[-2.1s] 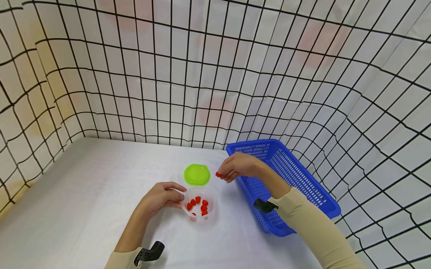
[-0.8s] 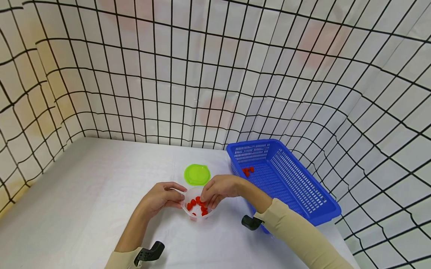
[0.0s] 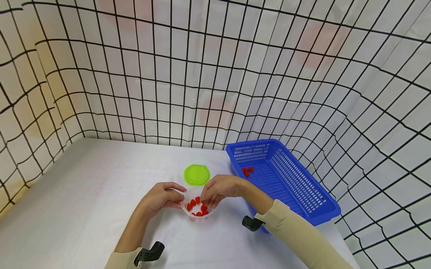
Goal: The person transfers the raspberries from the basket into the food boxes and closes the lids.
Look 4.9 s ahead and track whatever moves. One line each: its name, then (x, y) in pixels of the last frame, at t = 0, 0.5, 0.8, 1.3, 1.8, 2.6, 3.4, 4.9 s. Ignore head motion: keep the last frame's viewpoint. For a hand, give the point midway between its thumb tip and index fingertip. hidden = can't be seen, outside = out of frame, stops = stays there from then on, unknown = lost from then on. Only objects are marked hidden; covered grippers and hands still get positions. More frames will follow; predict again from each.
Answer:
red raspberry: hidden hidden hidden hidden hidden hidden (245, 169) (198, 197)
right hand: (206, 198) (226, 164) (243, 159) (251, 171) (251, 180) (250, 181) (247, 167) (201, 194)

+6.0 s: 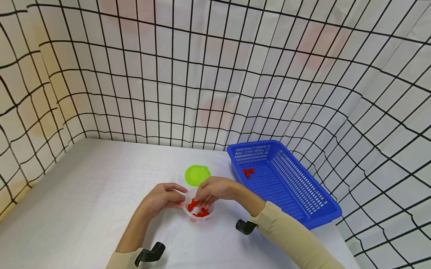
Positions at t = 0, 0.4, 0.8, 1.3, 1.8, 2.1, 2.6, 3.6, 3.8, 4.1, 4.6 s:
right hand: (199, 200) (200, 200) (205, 188) (228, 164) (246, 163) (250, 171) (253, 181) (251, 186) (251, 186) (250, 184) (250, 172)

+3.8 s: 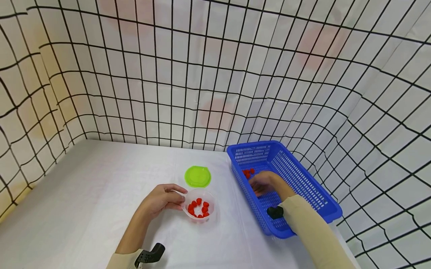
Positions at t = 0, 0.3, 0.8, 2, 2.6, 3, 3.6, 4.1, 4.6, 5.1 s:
red raspberry: hidden hidden (248, 174) (213, 181) (203, 193) (203, 194) (199, 212) stops
right hand: (251, 186) (250, 184) (250, 173) (216, 180) (206, 191) (205, 193) (206, 194) (207, 193) (213, 182) (239, 158)

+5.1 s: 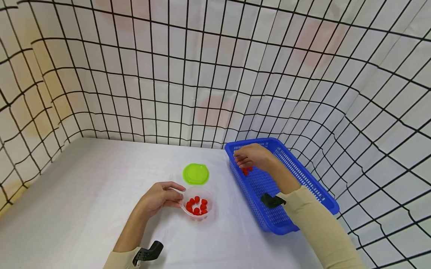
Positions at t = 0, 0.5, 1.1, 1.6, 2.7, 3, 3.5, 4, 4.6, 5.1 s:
red raspberry: (246, 173) (246, 173) (246, 173) (246, 173) (246, 173) (248, 170) (246, 159) (230, 159) (210, 181) (202, 193)
right hand: (237, 156) (257, 159) (253, 168) (249, 170) (250, 170) (250, 167) (248, 157) (232, 158) (212, 180) (206, 192)

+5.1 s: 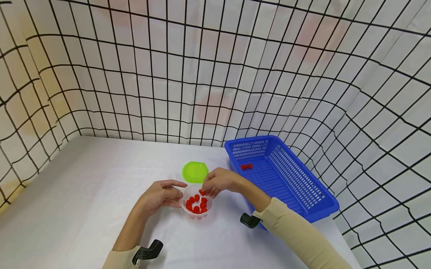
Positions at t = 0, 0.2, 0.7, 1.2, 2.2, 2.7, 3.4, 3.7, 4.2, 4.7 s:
red raspberry: (202, 192) (202, 193) (198, 204) stops
right hand: (205, 190) (205, 191) (205, 192) (205, 189) (247, 145) (256, 154) (256, 163) (254, 163) stops

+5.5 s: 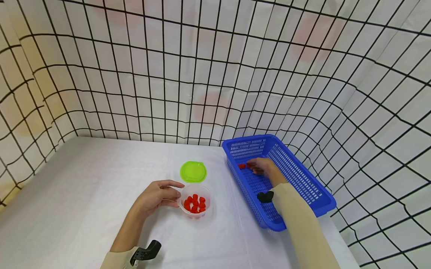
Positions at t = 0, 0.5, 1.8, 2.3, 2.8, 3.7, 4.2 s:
red raspberry: (249, 164) (249, 162) (223, 154) (206, 169) (197, 182) (195, 192) (191, 204)
right hand: (251, 163) (252, 160) (225, 152) (207, 167) (199, 181) (197, 189) (197, 190)

